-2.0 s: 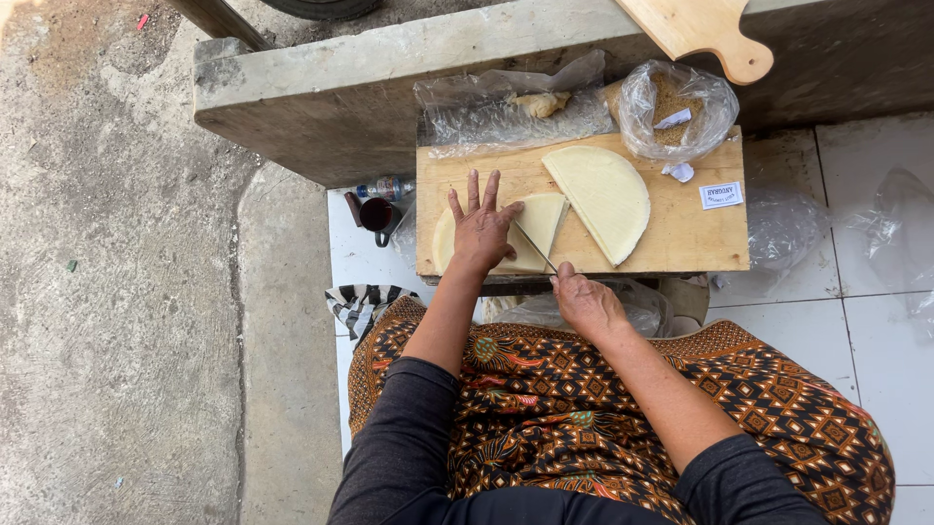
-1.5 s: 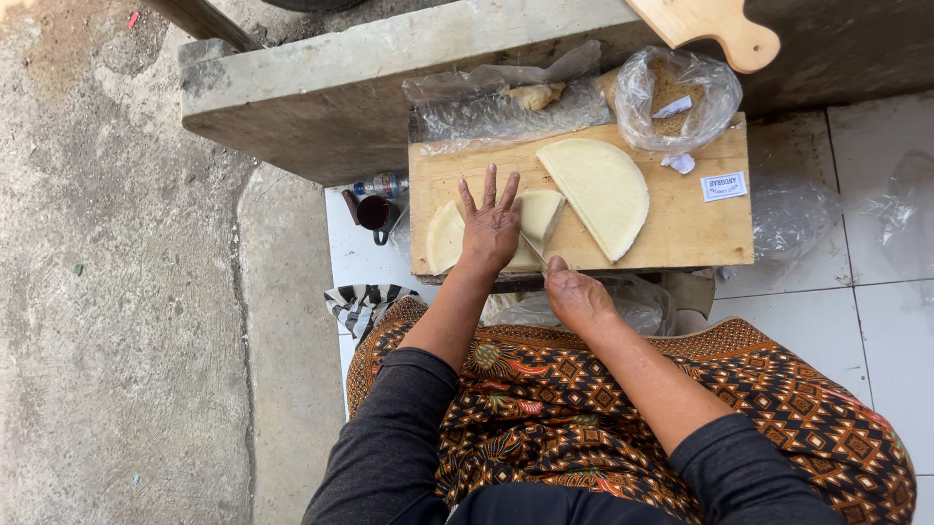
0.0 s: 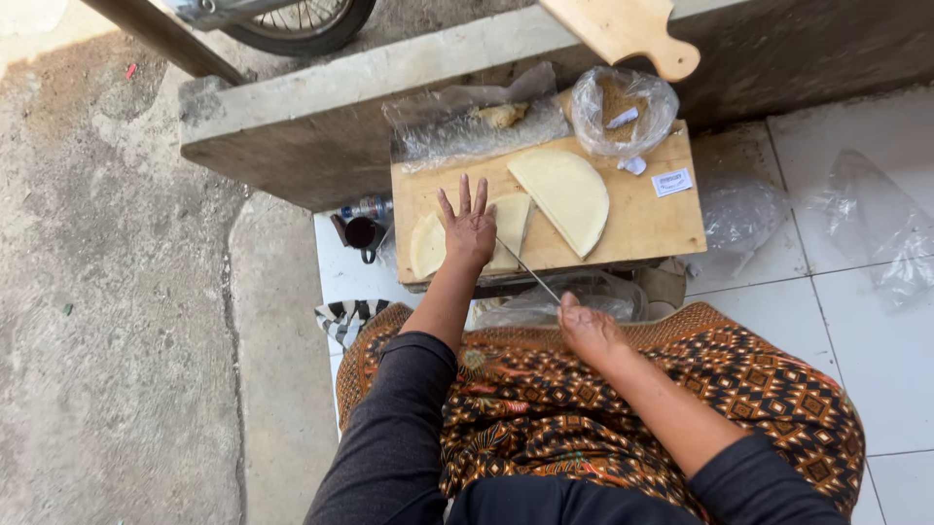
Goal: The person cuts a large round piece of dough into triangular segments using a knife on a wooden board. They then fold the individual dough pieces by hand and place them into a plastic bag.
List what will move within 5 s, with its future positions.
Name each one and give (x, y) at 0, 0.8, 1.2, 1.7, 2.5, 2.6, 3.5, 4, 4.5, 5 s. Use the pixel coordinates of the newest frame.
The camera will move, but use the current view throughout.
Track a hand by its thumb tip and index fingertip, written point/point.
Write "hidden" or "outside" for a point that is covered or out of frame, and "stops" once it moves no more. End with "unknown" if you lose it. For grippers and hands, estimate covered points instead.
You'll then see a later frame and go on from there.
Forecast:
knife with black handle: (537, 279) (662, 198) (641, 193) stops
stack of pale dough sheets: (489, 238) (481, 242) (486, 244) (487, 248) (506, 247) (507, 246) (511, 244) (499, 244) (490, 248) (482, 248)
left hand: (491, 220)/(491, 211) (476, 241)/(487, 206) (483, 247)/(496, 214) (495, 271)/(492, 207) (477, 235)/(460, 203) (476, 234)/(461, 205) (479, 232)/(464, 207) (477, 231)/(462, 206) (461, 228)/(444, 202) (450, 227)/(431, 202)
right hand: (563, 312)/(573, 316) (653, 231)/(678, 212) (576, 231)/(579, 209) (515, 232)/(511, 201) (536, 234)/(534, 222) (541, 230)/(534, 215) (542, 222)/(535, 206) (539, 214)/(538, 202) (513, 240)/(499, 240) (516, 239)/(492, 233)

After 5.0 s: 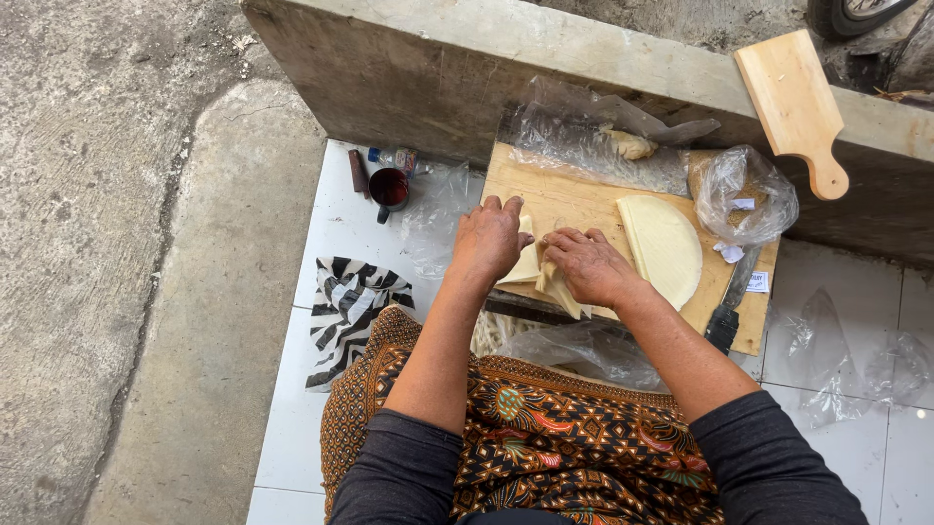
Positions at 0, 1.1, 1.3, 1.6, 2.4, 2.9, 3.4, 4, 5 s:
stack of pale dough sheets: (543, 271) (506, 265) (501, 259) (506, 260) (642, 312) (671, 322) (646, 339) (619, 341) (624, 433)
clear plastic bag: (436, 222) (436, 222) (436, 222) (436, 222) (436, 222) (436, 222) (436, 222) (444, 241) (605, 378)
left hand: (530, 239)/(516, 201) (500, 225)/(481, 182) (486, 218)/(464, 178) (479, 213)/(455, 171) (424, 240)/(412, 225) (427, 246)/(423, 234) (436, 267)/(428, 247) (412, 244)/(419, 235) (607, 487)/(632, 485)
right hand: (573, 274)/(549, 257) (523, 250)/(513, 237) (524, 251)/(499, 229) (525, 256)/(509, 234) (653, 313)/(663, 292) (681, 327)/(694, 312) (657, 350)/(665, 328) (625, 350)/(633, 322) (656, 419)/(631, 372)

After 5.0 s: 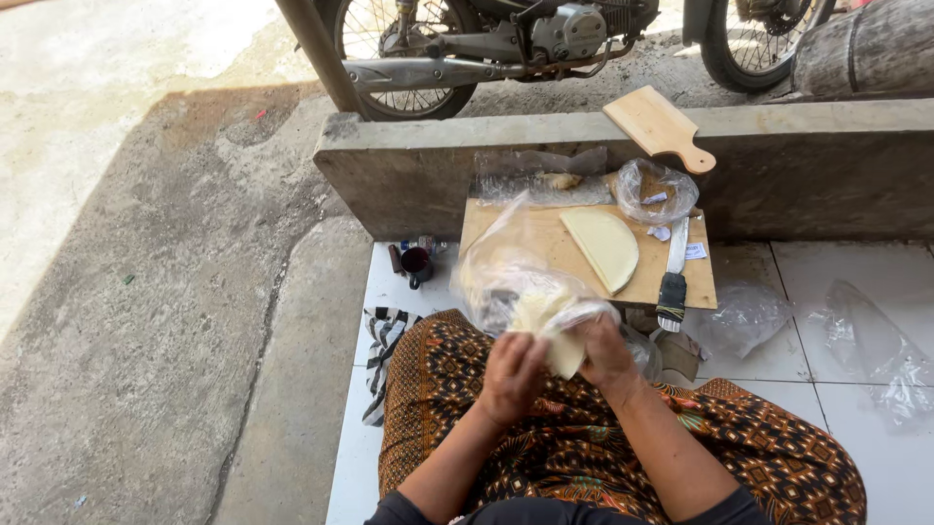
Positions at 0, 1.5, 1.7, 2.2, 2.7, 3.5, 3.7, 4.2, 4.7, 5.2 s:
stack of pale dough sheets: (549, 321) (465, 266) (470, 238) (472, 201) (463, 189) stops
clear plastic bag: (518, 280) (510, 276) (496, 232) (495, 190) (480, 178) stops
left hand: (540, 355)/(547, 341) (476, 274)/(489, 274) (470, 245)/(477, 246) (470, 211)/(451, 217) (432, 251)/(433, 259) (554, 213)/(547, 209) (554, 213)/(549, 211) (555, 218)/(547, 209) (549, 220)/(546, 214) (562, 225)/(556, 214)
right hand: (580, 316)/(565, 297) (465, 264)/(457, 250) (481, 228)/(477, 217) (566, 220)/(562, 217) (623, 273)/(640, 260) (613, 273)/(623, 266) (611, 266)/(624, 257) (591, 272)/(594, 268) (633, 261)/(634, 259) (642, 258)/(644, 255)

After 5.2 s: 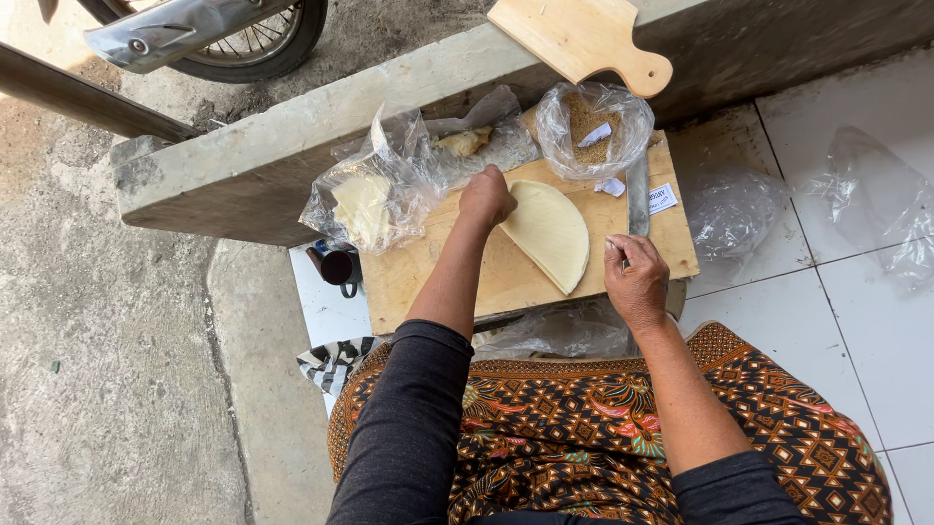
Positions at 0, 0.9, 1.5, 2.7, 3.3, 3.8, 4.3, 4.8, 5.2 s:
knife with black handle: (639, 222) (631, 222) (593, 299) (502, 300) (488, 296) (478, 312) (473, 304) (480, 298) (477, 295)
half-round stack of dough sheets: (549, 230) (483, 259) (482, 269) (478, 271) (481, 271) stops
left hand: (504, 199)/(493, 183) (442, 287)/(441, 285) (451, 306)/(439, 300) (443, 299)/(434, 295) stops
right hand: (610, 243)/(613, 237) (613, 265)/(649, 231) (582, 338)/(601, 304) (508, 338)/(516, 299) (492, 328)/(509, 307) (485, 345)/(486, 303) (487, 337)/(498, 301) (489, 324)/(507, 326) (489, 324)/(507, 324)

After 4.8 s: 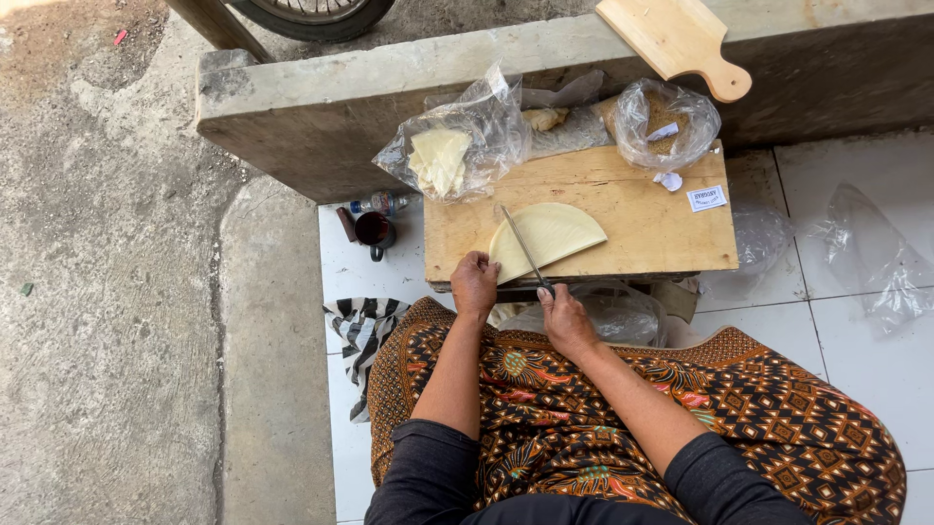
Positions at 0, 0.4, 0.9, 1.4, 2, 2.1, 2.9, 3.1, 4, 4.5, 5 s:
left hand: (497, 265)/(487, 261) (497, 264)/(487, 261) (495, 263)/(487, 261) (477, 253)/(464, 246) (496, 261)/(486, 244) (495, 263)/(486, 244) (489, 260)/(488, 242) (488, 261)/(486, 241) (508, 272)/(525, 225) (513, 244)/(522, 225) (509, 260)/(521, 231)

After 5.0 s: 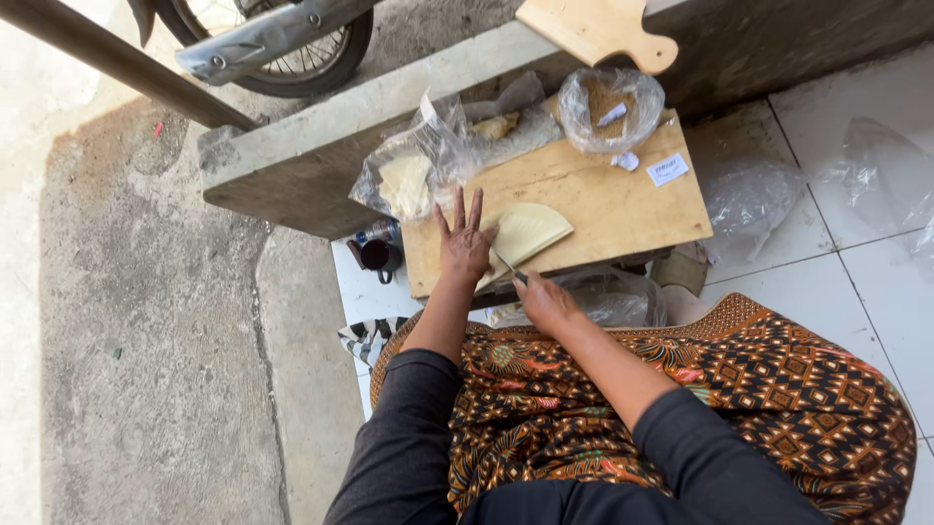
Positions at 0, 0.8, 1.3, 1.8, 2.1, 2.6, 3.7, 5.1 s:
knife with black handle: (511, 268) (538, 292) (537, 296) (535, 294) (535, 288) (544, 284) (510, 294) (509, 285)
half-round stack of dough sheets: (525, 233) (520, 231) (516, 230) (512, 231) (512, 229) (515, 231) (502, 233) (502, 233)
small triangular dough pieces: hidden hidden hidden hidden hidden hidden (453, 257) (430, 256)
left hand: (487, 264)/(494, 234) (488, 278)/(493, 224) (484, 268)/(489, 220) (481, 237)/(474, 211) (479, 263)/(451, 272) (477, 265)/(470, 268) (454, 271)/(442, 272) (441, 270)/(427, 262)
right hand: (520, 287)/(534, 288) (569, 330)/(586, 330) (564, 325)/(579, 327) (557, 323)/(576, 324) (560, 320)/(577, 322) (565, 315)/(582, 319) (532, 325)/(548, 331) (529, 315)/(543, 321)

